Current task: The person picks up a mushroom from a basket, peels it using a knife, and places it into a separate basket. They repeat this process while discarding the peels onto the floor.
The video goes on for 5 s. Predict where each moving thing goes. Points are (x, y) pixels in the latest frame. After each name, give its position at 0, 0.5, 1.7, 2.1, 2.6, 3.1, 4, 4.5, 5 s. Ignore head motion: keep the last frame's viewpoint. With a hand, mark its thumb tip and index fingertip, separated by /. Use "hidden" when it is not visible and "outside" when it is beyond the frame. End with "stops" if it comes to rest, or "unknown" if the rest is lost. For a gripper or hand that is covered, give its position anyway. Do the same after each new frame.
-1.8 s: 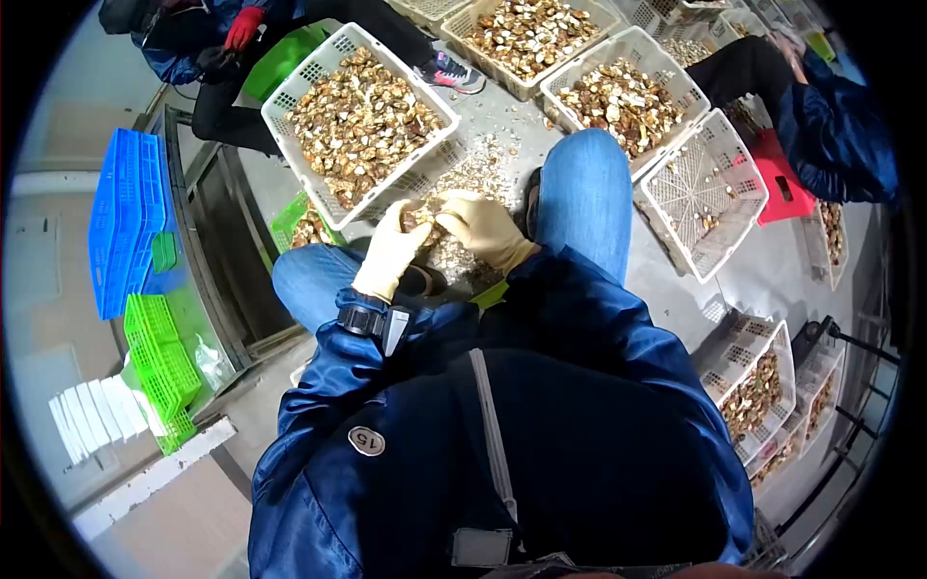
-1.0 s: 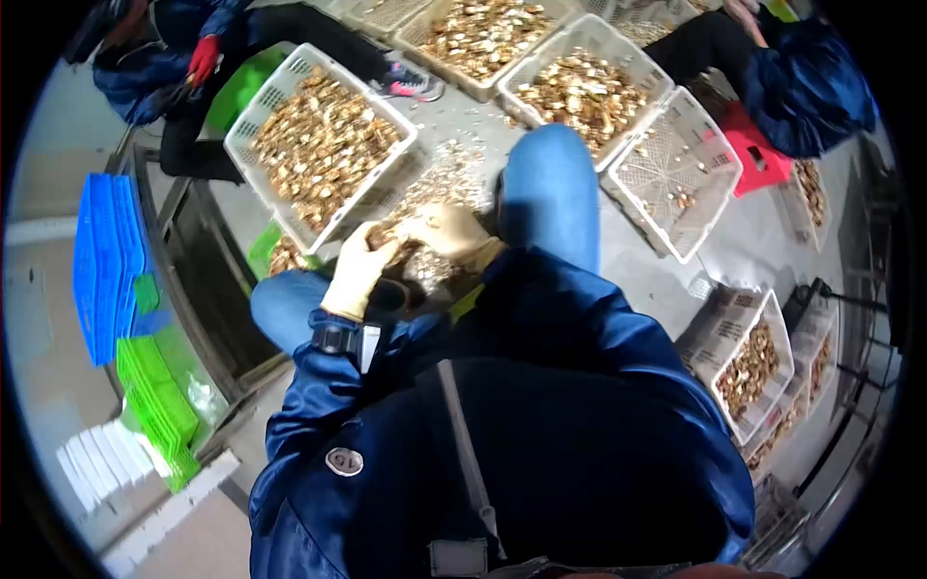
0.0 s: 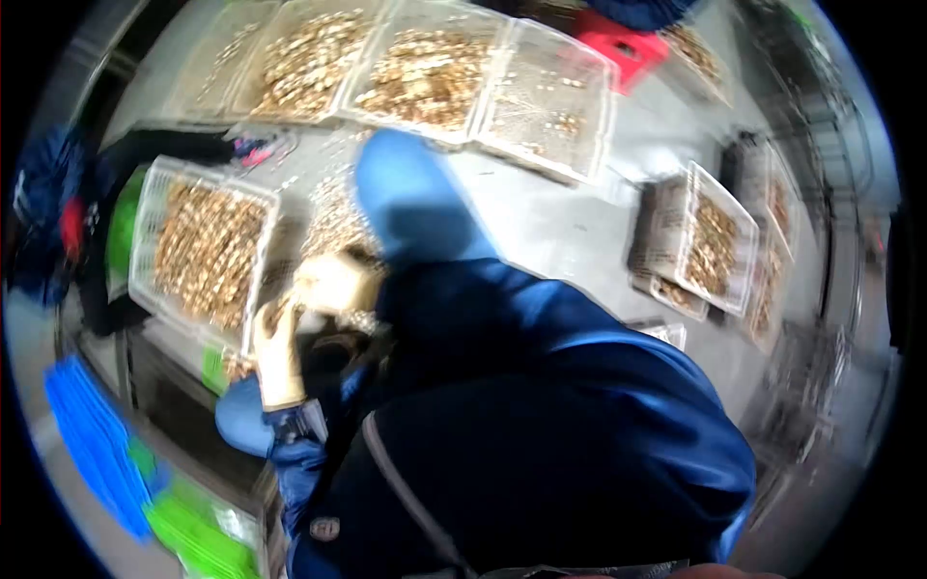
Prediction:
small peeling knife: (288, 306) (286, 309) (288, 304) (292, 314) (279, 309) (296, 284) hidden hidden hidden
brown and white mushroom: (284, 307) (280, 324) (291, 328) (293, 339) (285, 331) (291, 327) (290, 151) hidden hidden
left hand: (287, 312)/(279, 300) (292, 325)/(268, 311) (267, 319)/(280, 317) (273, 318)/(286, 319) (261, 325)/(283, 316) (274, 313)/(287, 313) (277, 168)/(281, 153) (237, 287)/(238, 276) (231, 251)/(226, 248)
right hand: (296, 294)/(304, 294) (288, 305)/(303, 310) (287, 309)/(291, 308) (291, 318)/(298, 314) (284, 312)/(281, 309) (298, 297)/(304, 291) (332, 313)/(333, 303) (340, 302)/(341, 299) (335, 309)/(333, 304)

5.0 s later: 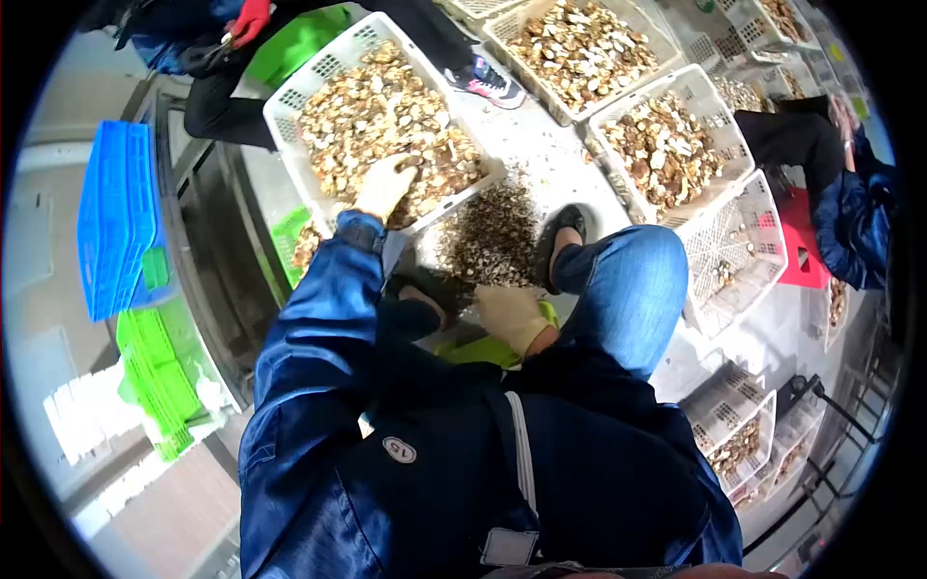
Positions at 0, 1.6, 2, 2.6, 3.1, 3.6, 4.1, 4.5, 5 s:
brown and white mushroom: hidden hidden (400, 158) (435, 294) (440, 303) (439, 311) (429, 300) (441, 308) (438, 313)
left hand: (415, 170)/(409, 160) (424, 116)/(414, 94) (406, 158)/(413, 145) (451, 304)/(436, 275) (454, 311)/(442, 283) (449, 324)/(446, 298) (446, 307)/(432, 276) (455, 322)/(447, 281) (456, 329)/(445, 276)
right hand: (483, 309)/(482, 302) (473, 315)/(473, 312) (466, 298)/(469, 294) (483, 314)/(478, 310) (483, 309)/(488, 312) (478, 313)/(478, 320) (478, 317)/(474, 319) (475, 318)/(478, 321) (478, 309)/(478, 312)

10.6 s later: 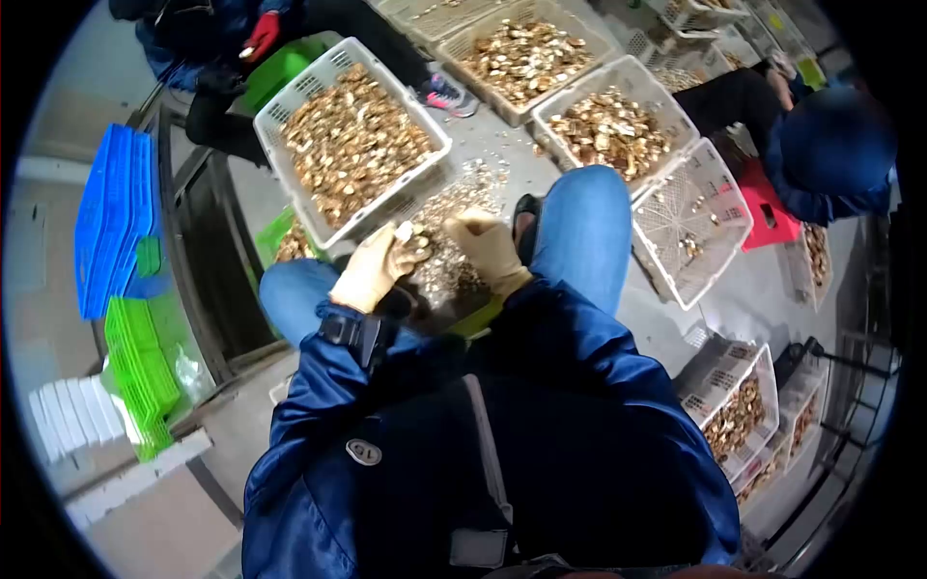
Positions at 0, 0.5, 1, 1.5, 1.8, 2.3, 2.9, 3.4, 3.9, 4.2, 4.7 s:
brown and white mushroom: (410, 239) (417, 236) (484, 104) hidden hidden hidden hidden hidden hidden hidden hidden
brown and white mushroom: hidden hidden hidden hidden hidden hidden (370, 178) (361, 220) (401, 202) (456, 61) hidden
left hand: (388, 224)/(408, 227) (403, 229)/(410, 222) (465, 104)/(480, 106) (352, 202)/(355, 197) (348, 167)/(345, 159) (388, 144)/(386, 132) (367, 186)/(362, 166) (340, 221)/(359, 196) (379, 195)/(394, 191) (443, 91)/(447, 82) (357, 167)/(354, 158)
right hand: (447, 226)/(447, 223) (445, 227)/(452, 234) (445, 253)/(454, 255) (433, 279)/(442, 277) (428, 288)/(432, 282) (422, 278)/(425, 276) (413, 280)/(422, 279) (427, 267)/(432, 259) (432, 273)/(434, 267) (433, 265)/(437, 262) (423, 279)/(426, 276)

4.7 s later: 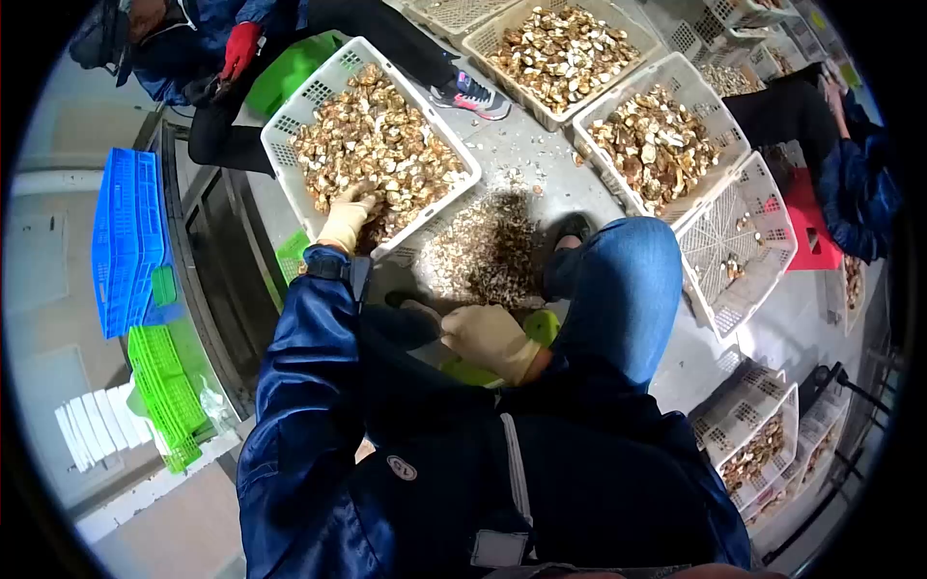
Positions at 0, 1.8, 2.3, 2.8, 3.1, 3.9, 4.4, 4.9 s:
small peeling knife: hidden hidden hidden hidden (439, 321) (455, 310) (463, 298) (461, 306)
brown and white mushroom: hidden (366, 205) (400, 273) (437, 310) (431, 306) (442, 314) stops
left hand: (374, 194)/(371, 181) (338, 193)/(355, 178) (379, 268)/(398, 245) (431, 322)/(435, 295) (435, 322)/(434, 295) (449, 329)/(443, 302) (452, 325)/(440, 287) (445, 324)/(430, 285)
right hand: (448, 340)/(453, 333) (437, 334)/(447, 328) (461, 324)/(466, 312) (460, 321)/(459, 320) (448, 323)/(451, 311) (460, 315)/(464, 307) (466, 304)/(474, 295) (463, 314)/(468, 303)

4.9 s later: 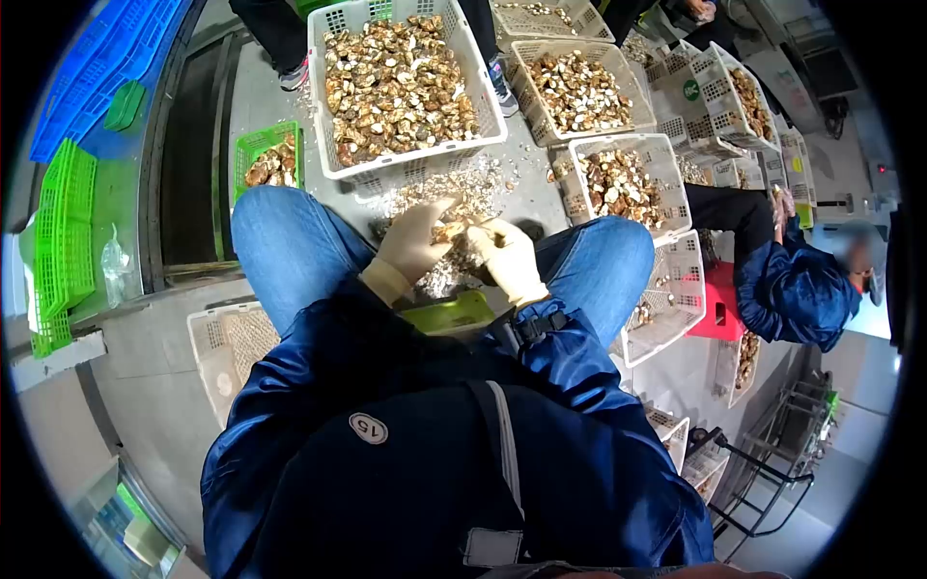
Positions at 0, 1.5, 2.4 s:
left hand: (447, 241)/(450, 198) (454, 238)/(455, 227) (449, 223)/(455, 220)
right hand: (471, 236)/(474, 229) (492, 229)/(483, 228) (476, 233)/(476, 236)

